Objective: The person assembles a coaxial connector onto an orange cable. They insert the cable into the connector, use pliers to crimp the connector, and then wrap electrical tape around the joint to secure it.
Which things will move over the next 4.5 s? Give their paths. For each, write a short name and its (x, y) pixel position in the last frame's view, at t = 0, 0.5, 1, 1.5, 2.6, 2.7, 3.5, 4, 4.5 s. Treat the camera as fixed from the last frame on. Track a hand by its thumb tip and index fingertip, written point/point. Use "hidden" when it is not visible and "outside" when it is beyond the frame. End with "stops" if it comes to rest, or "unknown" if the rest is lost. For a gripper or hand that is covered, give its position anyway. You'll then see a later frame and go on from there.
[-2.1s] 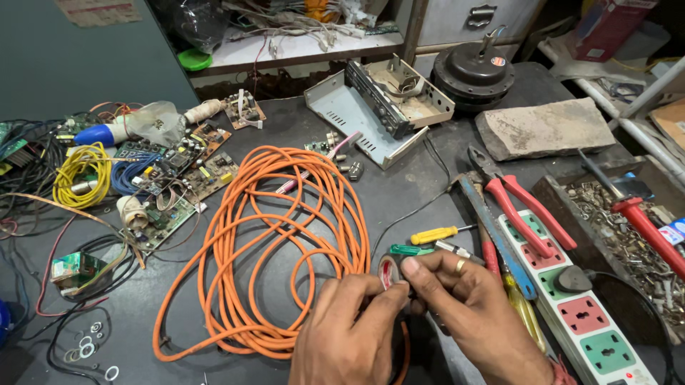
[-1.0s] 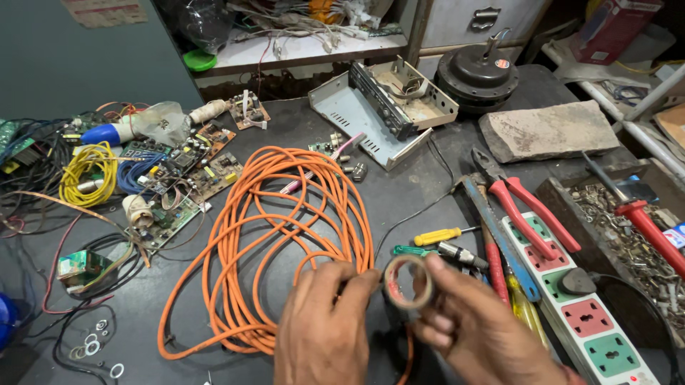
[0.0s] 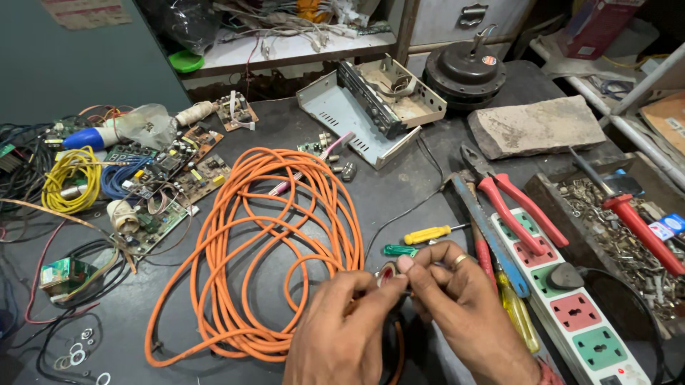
black electrical tape roll: (390, 276) (379, 288) (392, 306) (403, 260) (371, 251) (358, 249) (353, 253) (370, 274) (385, 309)
left hand: (386, 304)/(394, 280) (356, 282)/(351, 274) (352, 289)/(357, 264) (370, 299)/(372, 284) (364, 288)/(359, 272) (354, 281)/(348, 269) (363, 284)/(357, 285) (359, 291)/(351, 282) (350, 298)/(357, 275)
right hand: (410, 267)/(415, 270) (390, 302)/(401, 285) (403, 288)/(411, 315) (415, 265)/(390, 255) (422, 266)/(424, 263) (413, 281)/(426, 279) (383, 305)/(390, 247) (379, 307)/(374, 293) (406, 286)/(395, 307)

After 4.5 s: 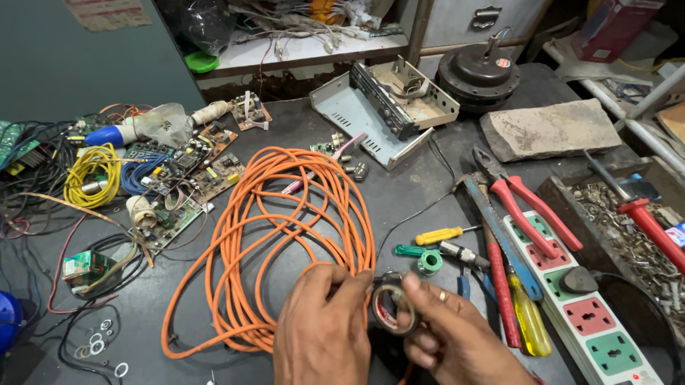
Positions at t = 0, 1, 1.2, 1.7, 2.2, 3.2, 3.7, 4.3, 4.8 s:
black electrical tape roll: (394, 308) (395, 257) (369, 250) (379, 269) (390, 304) (397, 306) (401, 259) (372, 248) (383, 259)
left hand: (359, 296)/(367, 273) (388, 293)/(384, 282) (368, 279)/(360, 270) (368, 291)/(365, 292) (372, 286)/(370, 273) (358, 296)/(369, 272) (375, 301)/(377, 288) (379, 285)/(374, 275) (378, 287)/(382, 270)
right hand: (415, 285)/(404, 306) (440, 260)/(450, 272) (386, 340)/(390, 335) (395, 295)/(387, 273) (400, 294)/(392, 279) (417, 283)/(414, 305) (429, 278)/(405, 259) (432, 288)/(426, 287) (401, 298)/(395, 265)

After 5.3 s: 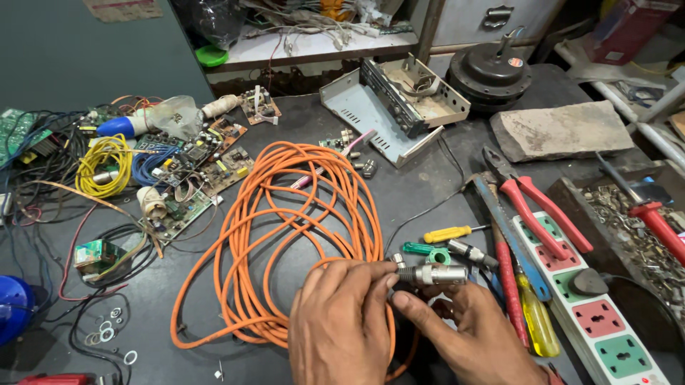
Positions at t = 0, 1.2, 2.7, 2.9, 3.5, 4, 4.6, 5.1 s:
black electrical tape roll: hidden (399, 293) (425, 340) (430, 334) (445, 319) stops
left hand: (385, 281)/(385, 268) (377, 273)/(373, 267) (374, 281)/(370, 272) (327, 246)/(324, 242) (357, 277)/(352, 276) (376, 293)/(380, 280) (379, 284)/(379, 273) (375, 280)/(376, 289)
right hand: (403, 306)/(397, 288) (400, 319)/(398, 297) (402, 318)/(401, 301) (409, 337)/(408, 318) (432, 308)/(437, 277) (434, 290)/(416, 262) (434, 291)/(418, 263) (438, 293)/(425, 264)

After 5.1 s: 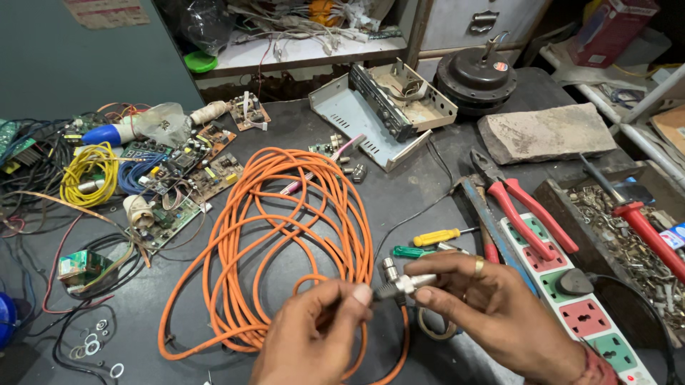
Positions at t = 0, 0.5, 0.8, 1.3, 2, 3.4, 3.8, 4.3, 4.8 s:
left hand: (363, 286)/(365, 295) (371, 300)/(369, 308) (359, 286)/(379, 300) (392, 314)/(387, 291) (391, 311)/(387, 284) (355, 264)/(357, 265) (304, 314)/(293, 266) (290, 332)/(290, 307) (288, 334)/(288, 299)
right hand: (426, 298)/(413, 269) (427, 299)/(416, 274) (435, 293)/(419, 272) (429, 313)/(412, 283) (423, 303)/(412, 279) (411, 290)/(411, 267) (422, 280)/(421, 267) (424, 279)/(426, 266) (411, 297)/(417, 275)

